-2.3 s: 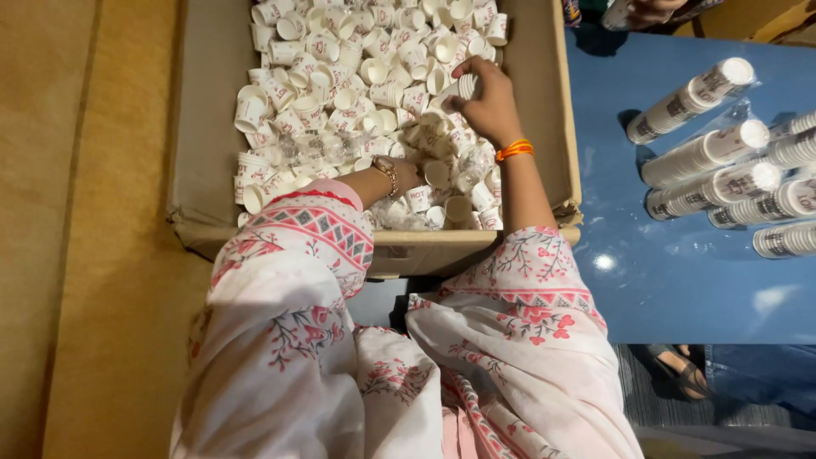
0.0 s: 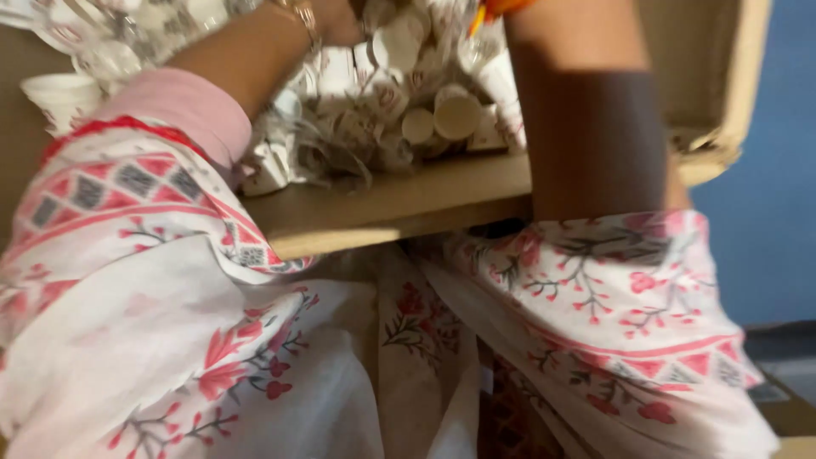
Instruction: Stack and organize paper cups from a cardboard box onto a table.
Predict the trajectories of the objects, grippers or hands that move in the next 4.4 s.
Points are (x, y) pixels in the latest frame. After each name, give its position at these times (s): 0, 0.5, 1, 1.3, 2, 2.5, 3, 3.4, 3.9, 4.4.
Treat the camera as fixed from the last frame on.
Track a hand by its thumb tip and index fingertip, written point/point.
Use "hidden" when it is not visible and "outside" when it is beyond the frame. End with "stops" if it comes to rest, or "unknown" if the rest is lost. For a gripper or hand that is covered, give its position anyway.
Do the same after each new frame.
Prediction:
stack of white printed paper cups: hidden hidden hidden outside (466, 29) (724, 202) (727, 225) stops

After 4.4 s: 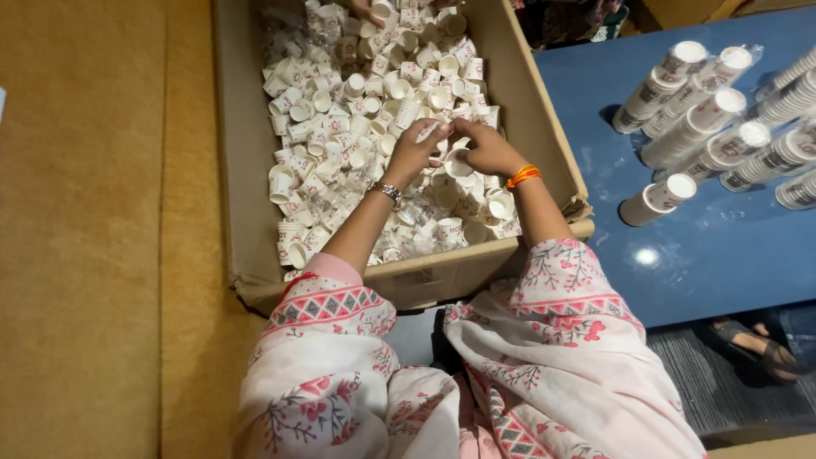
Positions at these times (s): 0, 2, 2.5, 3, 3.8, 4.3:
short stack of white printed paper cups: (456, 159) (454, 153) (449, 162) (445, 171) (451, 184) (455, 187)
left hand: (447, 129)/(446, 129) (457, 170)/(443, 155) unknown
right hand: (457, 158)/(449, 138) (459, 160)/(468, 148) (459, 173)/(463, 169) (460, 186)/(462, 168) (460, 190)/(463, 172) (469, 199)/(468, 181)

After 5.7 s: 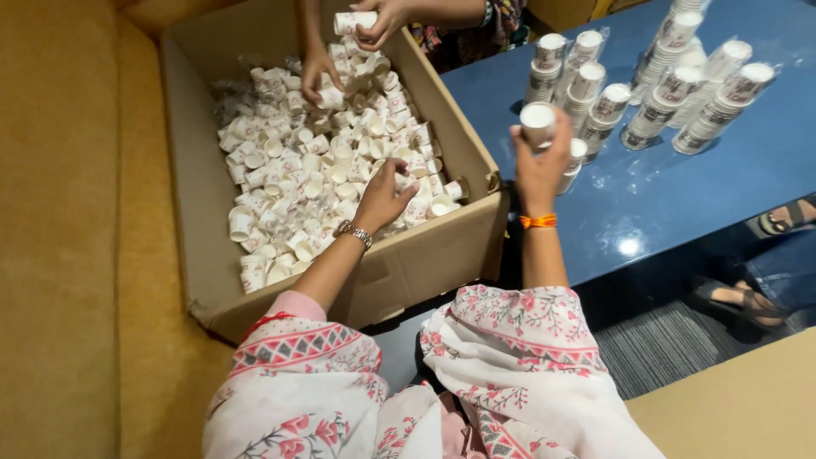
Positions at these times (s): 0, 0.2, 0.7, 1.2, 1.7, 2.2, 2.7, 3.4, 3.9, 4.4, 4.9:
short stack of white printed paper cups: (538, 125) (582, 128) (586, 130) (578, 136) (564, 130) stops
short stack of white printed paper cups: hidden hidden hidden hidden hidden hidden hidden hidden hidden (375, 153) (396, 152)
left hand: (416, 183)/(400, 163) (415, 197)/(407, 176) (411, 180)/(405, 162) (401, 178)/(394, 163) (401, 218)/(390, 178) (325, 180)/(327, 170) (378, 240)/(379, 217) (349, 215)/(350, 214) (374, 235)/(376, 228) (377, 157)/(363, 160) (353, 226)/(347, 215)
right hand: (510, 129)/(541, 109) (564, 125)/(597, 114) (558, 132)/(589, 115) (548, 139)/(585, 124) (523, 128)/(541, 115) (408, 171)/(402, 158) (413, 201)/(402, 193) (419, 205)/(415, 210) (423, 201)/(417, 205) (384, 173)/(380, 146) (393, 161)/(396, 138)

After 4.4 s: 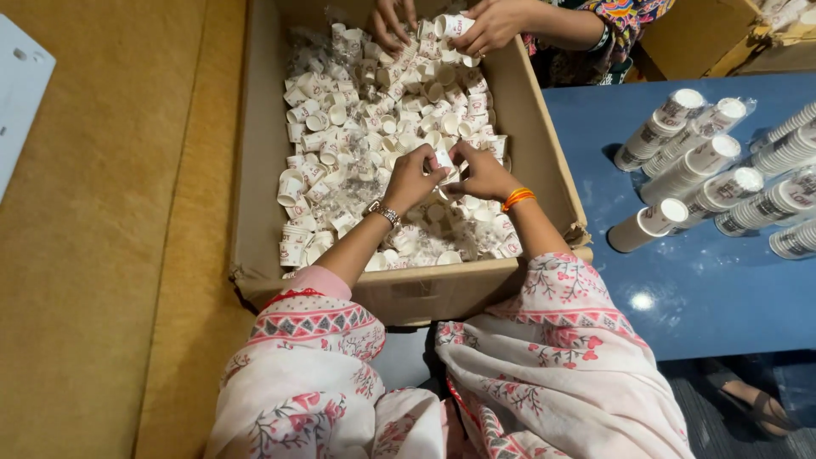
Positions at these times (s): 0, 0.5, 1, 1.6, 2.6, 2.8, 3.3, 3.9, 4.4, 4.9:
short stack of white printed paper cups: (445, 166) (466, 170) (462, 171) (462, 174) (456, 137) (465, 144) (471, 155) (454, 163) (465, 167) (468, 167)
left hand: (447, 171)/(431, 170) (394, 228)/(390, 213) (383, 268)/(380, 262) (400, 273)/(401, 268) (434, 136)/(441, 141) (443, 154)/(451, 162) (439, 242)/(427, 234) (446, 194)/(425, 146) (450, 205)/(437, 174) (425, 268)/(436, 254)
right hand: (448, 190)/(452, 159) (460, 179)/(470, 156) (460, 182)/(468, 161) (462, 185)/(471, 164) (460, 145)/(457, 149) (457, 159)/(470, 154) (461, 170)/(478, 158) (447, 175)/(461, 179) (454, 182)/(475, 153) (461, 184)/(475, 154)

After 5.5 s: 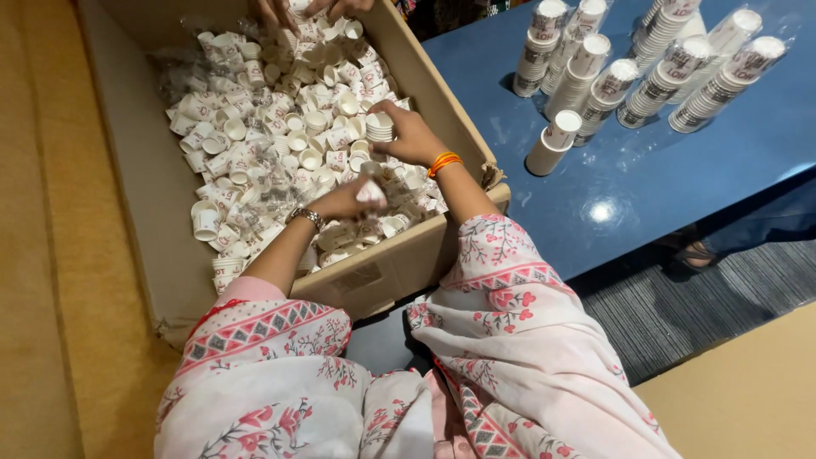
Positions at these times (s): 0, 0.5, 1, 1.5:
stack of white printed paper cups: (546, 153) (546, 153) (546, 153) (562, 122)
short stack of white printed paper cups: (380, 126) (386, 145) (596, 73) (582, 89)
white printed paper cup: (371, 194) (371, 149) hidden hidden
left hand: (382, 206)/(375, 176) (389, 171)/(360, 109) (389, 151)/(352, 96) (392, 165)/(381, 121)
right hand: (371, 146)/(372, 110) (374, 165)/(385, 127) (557, 88)/(598, 66) (548, 123)/(581, 109)

